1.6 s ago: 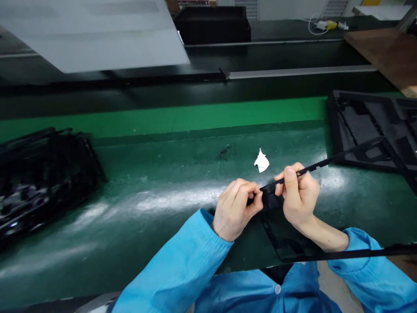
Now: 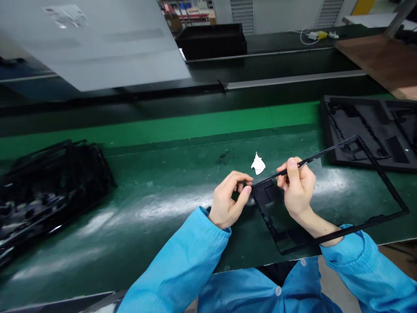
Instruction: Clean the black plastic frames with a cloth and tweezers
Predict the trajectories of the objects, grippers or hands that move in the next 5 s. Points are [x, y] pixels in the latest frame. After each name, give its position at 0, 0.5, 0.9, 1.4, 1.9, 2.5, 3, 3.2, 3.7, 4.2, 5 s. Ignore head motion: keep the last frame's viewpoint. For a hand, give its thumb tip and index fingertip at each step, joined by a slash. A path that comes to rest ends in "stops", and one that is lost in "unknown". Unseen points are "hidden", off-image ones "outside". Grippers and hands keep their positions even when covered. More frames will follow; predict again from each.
black plastic frame: [326, 197] [323, 211] [322, 211] [318, 206] [319, 204] [318, 198] [313, 194] [318, 195] [297, 214] [286, 214] [277, 217]
left hand: [248, 184]/[252, 184] [253, 186]/[255, 188] [255, 187]/[259, 186] [257, 189]/[258, 193] [254, 186]/[258, 192] [256, 192]/[260, 194] [255, 194]/[260, 195] [253, 194]/[258, 197] [242, 187]/[246, 196] [240, 185]/[247, 193] [234, 178]/[237, 182]
right hand: [291, 158]/[279, 172] [264, 168]/[263, 183] [262, 171]/[263, 187] [255, 178]/[263, 193] [258, 176]/[260, 187] [267, 175]/[264, 188] [272, 170]/[264, 189] [265, 178]/[261, 191] [243, 214]/[250, 221] [238, 237]/[247, 239] [236, 253]/[251, 254]

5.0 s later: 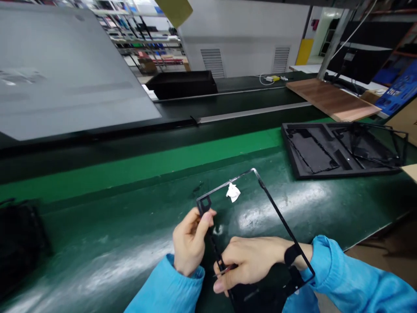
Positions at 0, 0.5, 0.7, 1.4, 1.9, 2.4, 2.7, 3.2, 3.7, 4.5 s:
black plastic frame: [255, 243] [240, 260] [224, 244] [273, 254] [274, 262] [272, 263] [276, 258] [277, 264] [276, 259] [275, 251]
tweezers: hidden [230, 302] [234, 286] [250, 228] [256, 222] [253, 226] [258, 222] [255, 230] [258, 226] hidden
left hand: [206, 212]/[212, 214] [198, 207]/[205, 209] [173, 208]/[182, 215] [194, 226]/[191, 220] [247, 196]/[249, 198] [243, 197]/[245, 203] [247, 198]/[247, 199] [244, 201]/[249, 208] [244, 199]/[246, 205] [243, 193]/[242, 195]
right hand: [214, 301]/[231, 298] outside [215, 255]/[214, 250] [247, 202]/[246, 227] [246, 211]/[242, 222] [244, 216]/[242, 223] [249, 210]/[242, 216] [247, 220]/[243, 225] [248, 212]/[243, 221] [252, 201]/[251, 219]

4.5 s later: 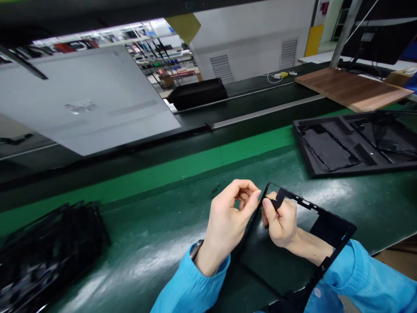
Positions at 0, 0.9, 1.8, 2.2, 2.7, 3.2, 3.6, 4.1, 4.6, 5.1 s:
black plastic frame: [292, 250] [292, 257] [290, 250] [292, 256] [291, 257] [289, 256] [289, 248] [283, 241] [280, 251] [280, 250]
left hand: [256, 193]/[256, 196] [259, 202]/[263, 207] [262, 202]/[268, 200] [264, 205]/[264, 210] [262, 204]/[265, 207] [258, 202]/[260, 207] [256, 202]/[258, 208] [256, 196]/[259, 195] [254, 197]/[255, 200] [259, 198]/[259, 200]
right hand: [266, 201]/[266, 218] [262, 215]/[256, 214] [276, 198]/[261, 209] [273, 205]/[263, 215] [276, 207]/[265, 215] [271, 204]/[259, 210] [274, 195]/[261, 204] [273, 190]/[264, 190] [269, 197]/[262, 191] [273, 201]/[264, 192]

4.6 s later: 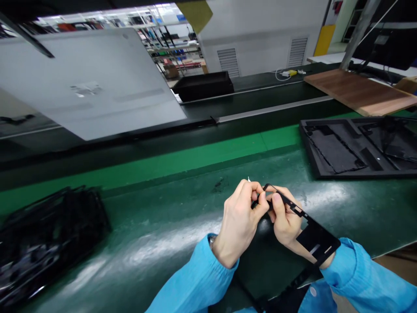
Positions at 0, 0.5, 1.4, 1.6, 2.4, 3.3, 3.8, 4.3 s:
left hand: [259, 193]/[260, 197] [265, 195]/[266, 197] [263, 194]/[265, 198] [261, 192]/[264, 197] [263, 196]/[265, 200] [266, 196]/[267, 201] [268, 197]/[268, 198] [265, 195]/[266, 201]
right hand: [274, 195]/[267, 188] [278, 199]/[270, 189] [278, 197]/[272, 187] [281, 194]/[274, 187] [277, 201]/[271, 191] [276, 206]/[272, 192] stops

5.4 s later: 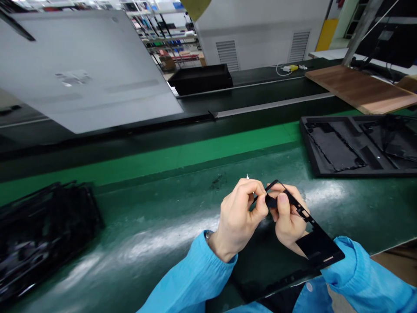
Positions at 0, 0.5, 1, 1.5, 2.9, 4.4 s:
right hand: [279, 196]/[272, 187] [282, 191]/[273, 186] [281, 191]/[272, 184] [281, 191]/[273, 185] [285, 193]/[278, 185] [290, 190]/[281, 184]

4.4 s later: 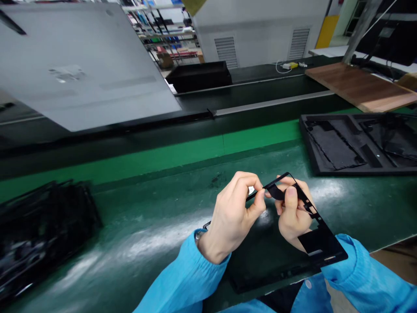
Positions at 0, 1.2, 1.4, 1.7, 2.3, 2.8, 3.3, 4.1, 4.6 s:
right hand: [290, 188]/[281, 182] [291, 188]/[281, 181] [288, 191]/[281, 181] [288, 188]/[280, 181] [294, 183]/[284, 179] [294, 183]/[284, 179] [293, 187]/[283, 179] [297, 181]/[285, 178] [296, 182]/[285, 179]

